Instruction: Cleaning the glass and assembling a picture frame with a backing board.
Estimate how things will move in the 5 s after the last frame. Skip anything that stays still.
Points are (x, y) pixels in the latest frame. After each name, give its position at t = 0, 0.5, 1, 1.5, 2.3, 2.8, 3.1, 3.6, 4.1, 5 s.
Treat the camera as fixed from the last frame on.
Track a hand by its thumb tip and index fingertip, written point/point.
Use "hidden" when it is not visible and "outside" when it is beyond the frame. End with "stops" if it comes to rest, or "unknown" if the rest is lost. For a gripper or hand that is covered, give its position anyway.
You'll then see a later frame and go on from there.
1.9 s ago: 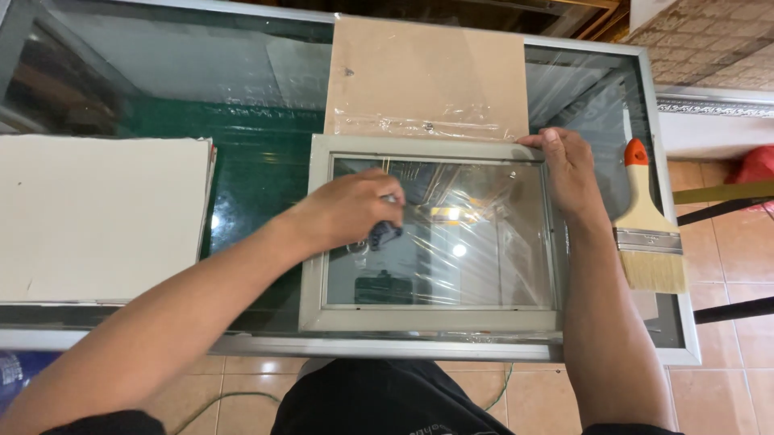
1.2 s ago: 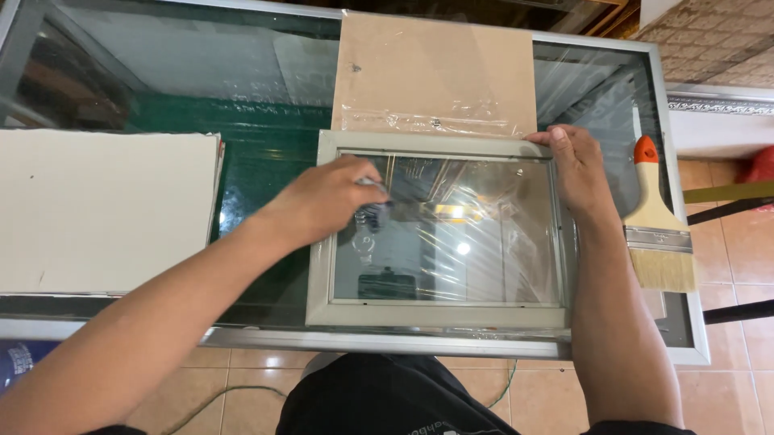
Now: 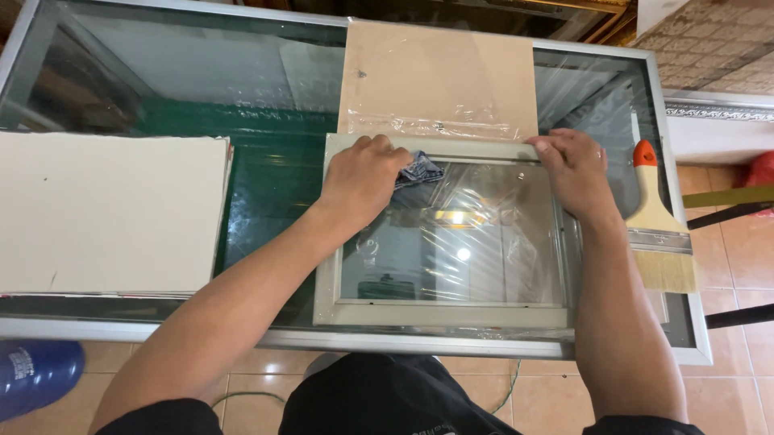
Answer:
blue denim rag: (417, 176) (384, 158) (368, 141) (346, 157) (532, 222) (434, 230) (456, 217) (530, 176) (492, 173) (583, 196)
left hand: (394, 169)/(404, 162) (339, 120)/(338, 117) (345, 130)/(343, 129) (344, 130)/(342, 129) (347, 124)/(343, 124) (350, 124)/(344, 126) (351, 121)/(341, 125) (355, 128)/(343, 130) (352, 128)/(341, 132) (349, 124)/(339, 125)
right hand: (537, 145)/(532, 138) (393, 201)/(379, 157) (368, 176)/(358, 156) (366, 173)/(354, 157) (516, 247)/(524, 232) (449, 249)/(442, 224) (437, 244)/(451, 219) (516, 194)/(524, 176) (494, 200)/(493, 183) (582, 221)/(590, 203)

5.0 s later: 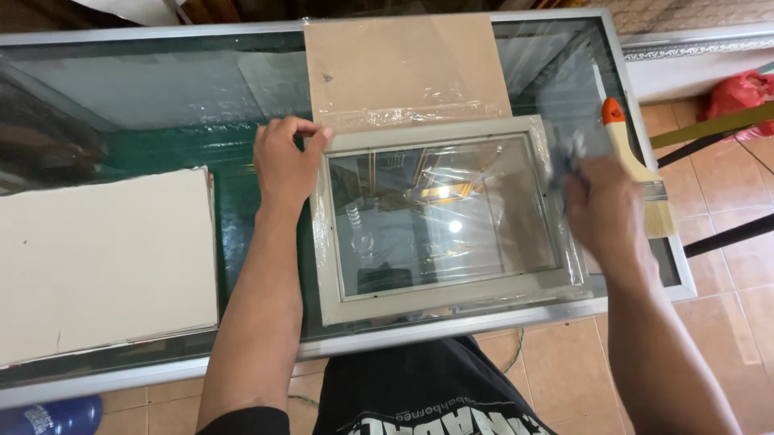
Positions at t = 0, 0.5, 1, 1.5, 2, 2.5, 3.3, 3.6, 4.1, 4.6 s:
blue denim rag: (565, 162) (546, 87) stops
wide paintbrush with orange-tipped handle: (634, 169) (625, 167) (696, 145) (431, 191) (385, 182) (550, 161) (579, 212) (373, 248) (578, 184) (466, 213)
left hand: (326, 132)/(315, 134) (330, 147)/(320, 134) (314, 151)/(299, 129) (331, 154)/(315, 140) (324, 148)/(317, 141) (324, 145)/(313, 139) (321, 144)/(309, 139) (321, 139)/(309, 135) stops
right hand: (568, 185)/(572, 167) (617, 156)/(641, 152) (755, 102)/(732, 101) (421, 188)/(427, 177) (392, 175)/(389, 159) (547, 162)/(549, 140) (557, 213)/(569, 227) (373, 249)/(363, 218) (565, 180)/(567, 156) (460, 212)/(455, 184)

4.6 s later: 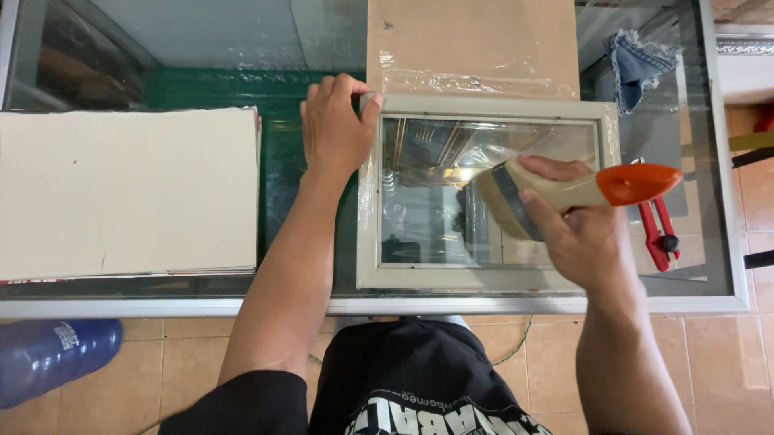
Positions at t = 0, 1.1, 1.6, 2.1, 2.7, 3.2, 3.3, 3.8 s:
wide paintbrush with orange-tipped handle: (551, 196) (444, 185) (427, 201) (459, 251) (533, 280) (490, 261) (475, 173) (434, 157)
right hand: (529, 196)/(528, 165) (444, 200)/(429, 175) (417, 228)/(399, 208) (455, 280)/(433, 258) (517, 281)/(489, 266) (489, 267)/(457, 253) (479, 191)/(459, 170) (439, 182)/(419, 162)

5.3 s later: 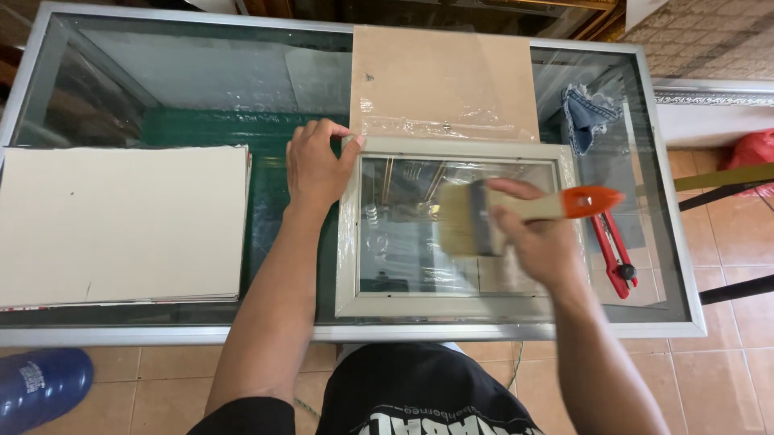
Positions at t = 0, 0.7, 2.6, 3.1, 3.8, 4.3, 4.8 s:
wide paintbrush with orange-tipped handle: (515, 211) (542, 163) (460, 267) (395, 240) (466, 275) (428, 249) (564, 190)
cream picture frame with glass: (460, 226) (461, 225) (465, 250) (459, 232) stops
left hand: (360, 143)/(346, 141) (355, 142)/(344, 140) (414, 336)/(404, 317) (399, 333)/(326, 261) (400, 326)/(339, 254) stops
right hand: (500, 219)/(492, 188) (529, 164)/(522, 138) (458, 294)/(430, 264) (396, 268)/(368, 250) (459, 280)/(450, 253) (423, 250)/(419, 220) (540, 191)/(539, 163)

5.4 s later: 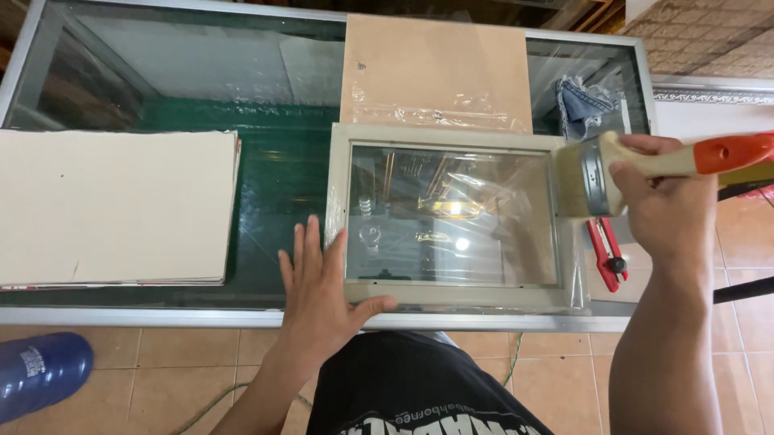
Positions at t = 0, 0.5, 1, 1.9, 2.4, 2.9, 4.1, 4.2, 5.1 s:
wide paintbrush with orange-tipped handle: (639, 168) (533, 240) (540, 114) (535, 198) (484, 180) (509, 208) (427, 111) (428, 156) (415, 241)
left hand: (400, 305)/(344, 231) (517, 284)/(515, 245) (545, 125)/(539, 108) (532, 209)/(540, 195) (481, 197)/(472, 187) (504, 230)/(508, 216) (431, 128)/(430, 115) (427, 187)/(438, 163) (429, 256)/(440, 225)
right hand: (616, 175)/(621, 150) (582, 275)/(580, 244) (536, 287)/(565, 237) (546, 284)/(581, 238) (529, 279)/(570, 237) (523, 274)/(563, 237) (527, 270)/(565, 239) (526, 270)/(564, 239) (536, 284)/(565, 241)

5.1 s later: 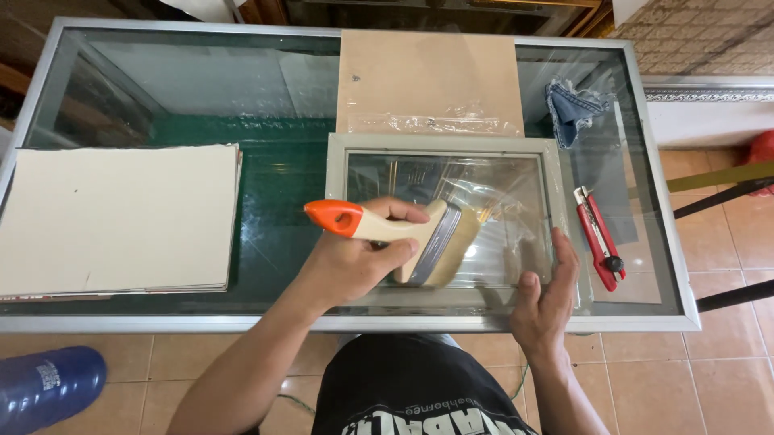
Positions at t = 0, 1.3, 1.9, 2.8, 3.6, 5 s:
wide paintbrush with orange-tipped handle: (402, 236) (529, 219) (412, 201) (599, 166) (609, 173) (606, 166)
cream picture frame with glass: (449, 221) (448, 215) (447, 196) (452, 218) stops
left hand: (415, 249)/(426, 219) (532, 229)/(538, 220) (426, 218)/(422, 204) (343, 114)/(334, 129) (342, 111)/(330, 133) (344, 115)/(338, 125)
right hand: (525, 276)/(554, 234) (544, 276)/(577, 233) (430, 276)/(462, 189) (571, 167)/(572, 136) (585, 163)/(591, 136) (584, 159)/(591, 130)

